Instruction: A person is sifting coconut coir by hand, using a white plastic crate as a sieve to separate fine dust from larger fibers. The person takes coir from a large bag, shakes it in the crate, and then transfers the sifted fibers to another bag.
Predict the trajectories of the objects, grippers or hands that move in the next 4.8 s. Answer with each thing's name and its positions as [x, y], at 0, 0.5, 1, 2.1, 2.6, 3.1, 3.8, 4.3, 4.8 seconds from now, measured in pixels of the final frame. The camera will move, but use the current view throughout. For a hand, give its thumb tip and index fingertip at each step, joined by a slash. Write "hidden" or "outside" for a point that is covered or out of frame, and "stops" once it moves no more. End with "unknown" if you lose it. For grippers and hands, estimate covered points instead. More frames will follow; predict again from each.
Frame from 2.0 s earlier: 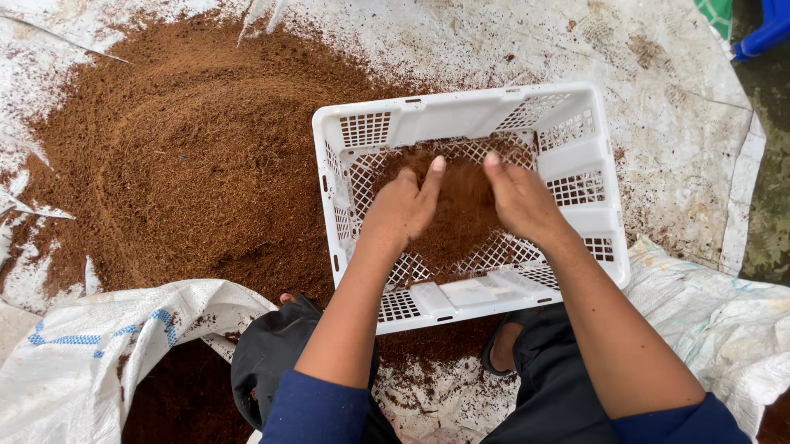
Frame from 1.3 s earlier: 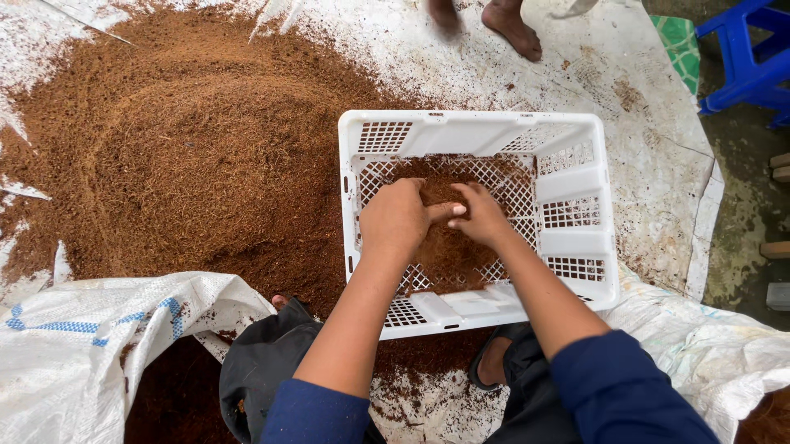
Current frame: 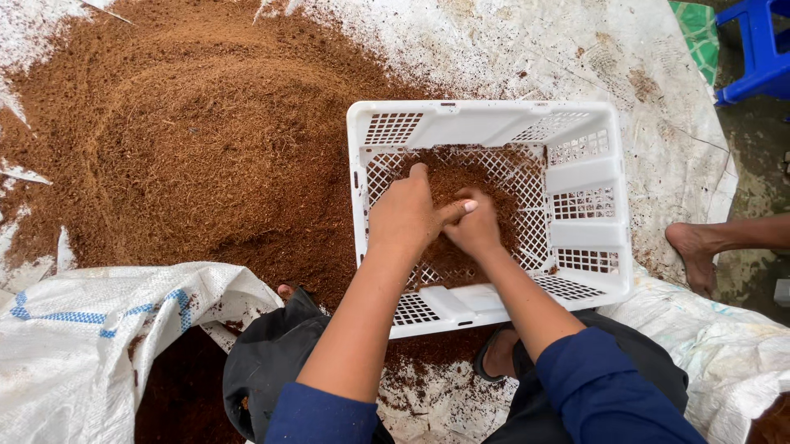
left hand: [474, 212]/[421, 183] [488, 209]/[431, 185] [479, 210]/[420, 187] [464, 212]/[414, 194] [469, 215]/[412, 196] [473, 211]/[415, 190] [469, 217]/[412, 194] [475, 217]/[419, 192] [479, 216]/[424, 191]
right hand: [435, 233]/[457, 218] [437, 264]/[438, 243] [448, 223]/[476, 188] [403, 190]/[406, 173] [464, 233]/[466, 219] [472, 246]/[467, 221] [491, 200]/[507, 192] [447, 273]/[445, 228] [485, 218]/[475, 209]

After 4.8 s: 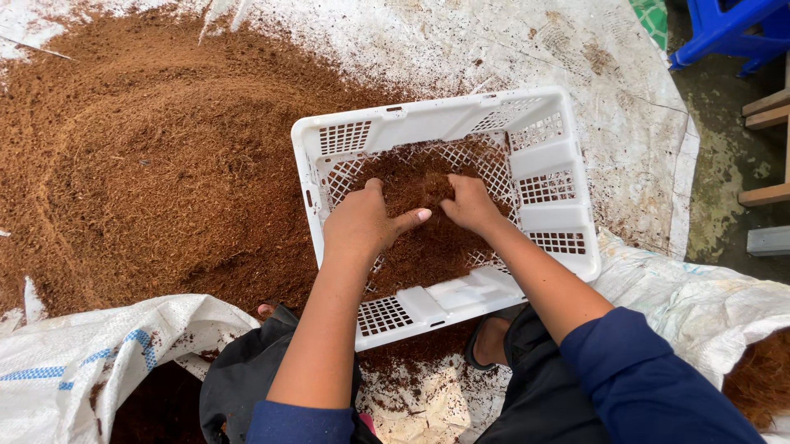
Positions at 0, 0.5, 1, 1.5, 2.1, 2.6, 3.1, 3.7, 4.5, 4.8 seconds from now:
white woven sack with blue stripes: [121, 370] [121, 370] [121, 370] [121, 370] [121, 370] [121, 370] [121, 370] [121, 370] outside outside
left hand: [431, 217]/[377, 198] [482, 211]/[437, 167] outside [773, 348]/[781, 305] [414, 244]/[408, 223] [411, 256]/[392, 223] [398, 253]/[375, 220] [339, 308]/[312, 250] outside outside/[66, 436]
right hand: [452, 213]/[441, 205] [488, 207]/[492, 164] outside [780, 396]/outside [434, 273]/[445, 255] [439, 252]/[433, 240] [453, 244]/[450, 243] [438, 238]/[468, 218] [149, 398]/[123, 377] [147, 351]/[154, 341]

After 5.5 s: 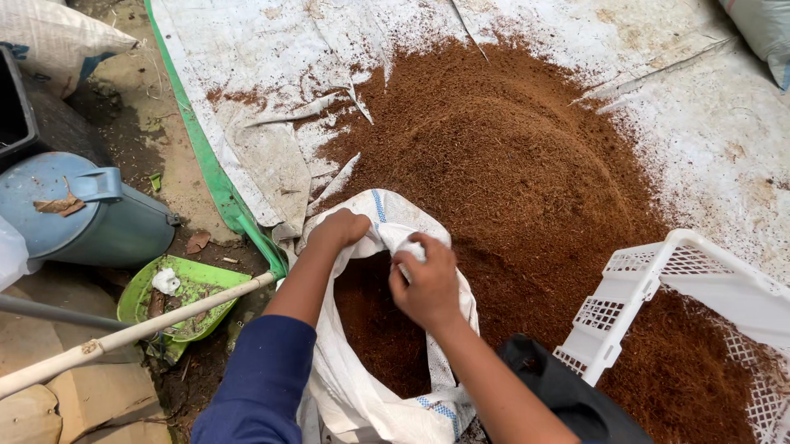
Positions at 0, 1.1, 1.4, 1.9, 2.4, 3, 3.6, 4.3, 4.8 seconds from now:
white woven sack with blue stripes: [389, 321] [384, 311] [386, 315] [381, 322] [383, 320] [394, 298] stops
left hand: [368, 238]/[362, 238] [317, 259]/[324, 234] [335, 282]/[321, 249] [348, 432]/[358, 368] [373, 377]/[374, 344] [400, 214]/[377, 204] [395, 230]/[375, 216] [407, 237]/[376, 224] [389, 289]/[362, 285]
right hand: [405, 271]/[408, 255] [364, 341]/[375, 300] [369, 394]/[380, 380] [429, 436]/[411, 388] [396, 330]/[413, 309] [432, 232]/[436, 235] [395, 254]/[416, 243] [389, 248]/[407, 236] [398, 287]/[406, 283]

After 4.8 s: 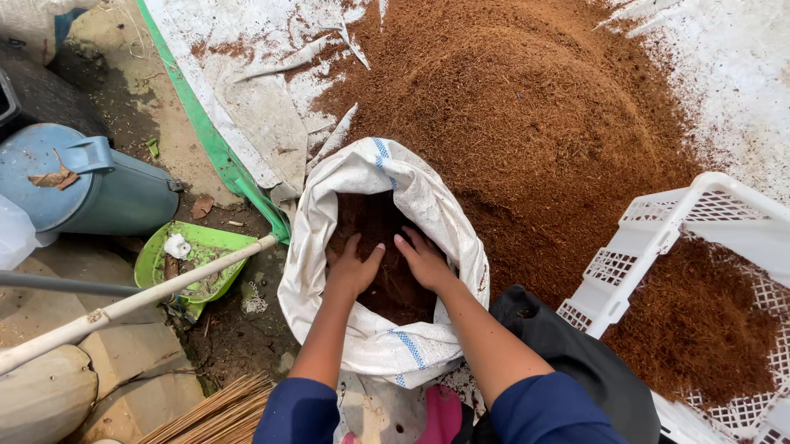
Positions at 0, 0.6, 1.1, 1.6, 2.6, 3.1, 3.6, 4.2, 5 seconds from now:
clump of brown coconut coir: [374, 253] [392, 255] outside outside outside outside outside outside outside
left hand: [382, 245]/[357, 240] [380, 235]/[370, 232] outside/[749, 188] outside outside outside outside outside outside
right hand: [390, 242]/[402, 237] [363, 276]/[380, 233] outside outside outside outside outside outside outside

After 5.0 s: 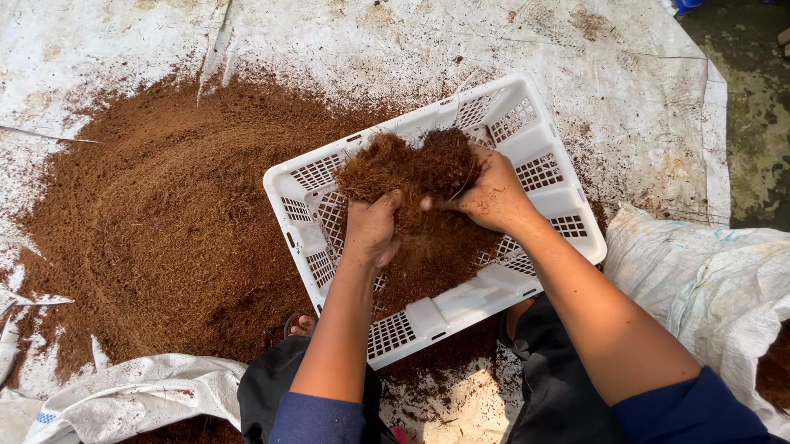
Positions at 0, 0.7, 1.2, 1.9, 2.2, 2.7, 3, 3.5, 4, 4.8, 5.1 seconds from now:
clump of brown coconut coir: [410, 173] [409, 184] [415, 189] [420, 184] [418, 182] [422, 180] [425, 181] [422, 190] [423, 206] hidden hidden
left hand: [408, 203]/[408, 216] [400, 195]/[386, 211] [397, 189]/[371, 186] [374, 173]/[363, 210] [396, 186]/[393, 198] [380, 197]/[386, 222] [378, 179]/[370, 204] [359, 221]/[347, 224] [354, 237]/[336, 217] [369, 241]/[349, 225] [367, 245]/[345, 230]
right hand: [420, 204]/[437, 168] [430, 176]/[447, 176] [441, 185]/[440, 168] [457, 137]/[473, 138] [448, 156]/[459, 158] [457, 165]/[466, 150] [452, 156]/[474, 147] [443, 154]/[472, 158] [471, 134]/[480, 149] [399, 248]/[392, 227] [416, 245]/[440, 234]

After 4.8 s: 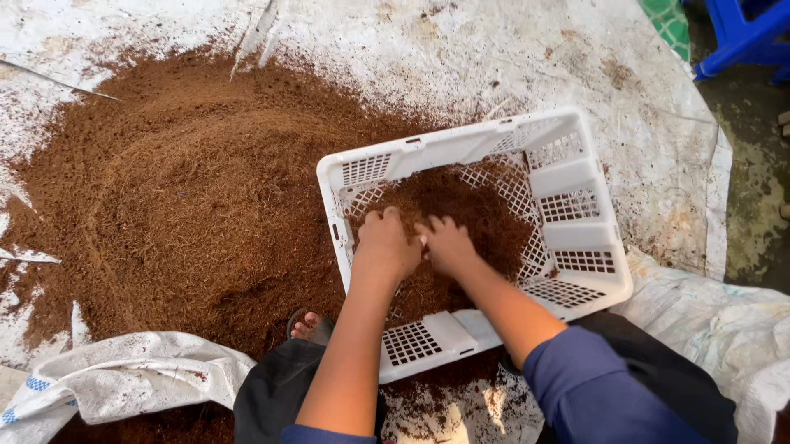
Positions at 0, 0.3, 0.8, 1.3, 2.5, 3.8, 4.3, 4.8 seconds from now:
left hand: [418, 240]/[396, 220] [419, 243]/[393, 225] [421, 248]/[394, 232] [421, 253]/[391, 239] [439, 253]/[410, 241] [427, 257]/[402, 247] [467, 253]/[453, 209] [562, 258]/[533, 214]
right hand: [425, 252]/[420, 229] [444, 251]/[467, 243] [429, 271]/[431, 265] [427, 295]/[425, 252] [422, 309]/[455, 254] [480, 272]/[479, 255] [522, 248]/[515, 228] [539, 213]/[535, 207]

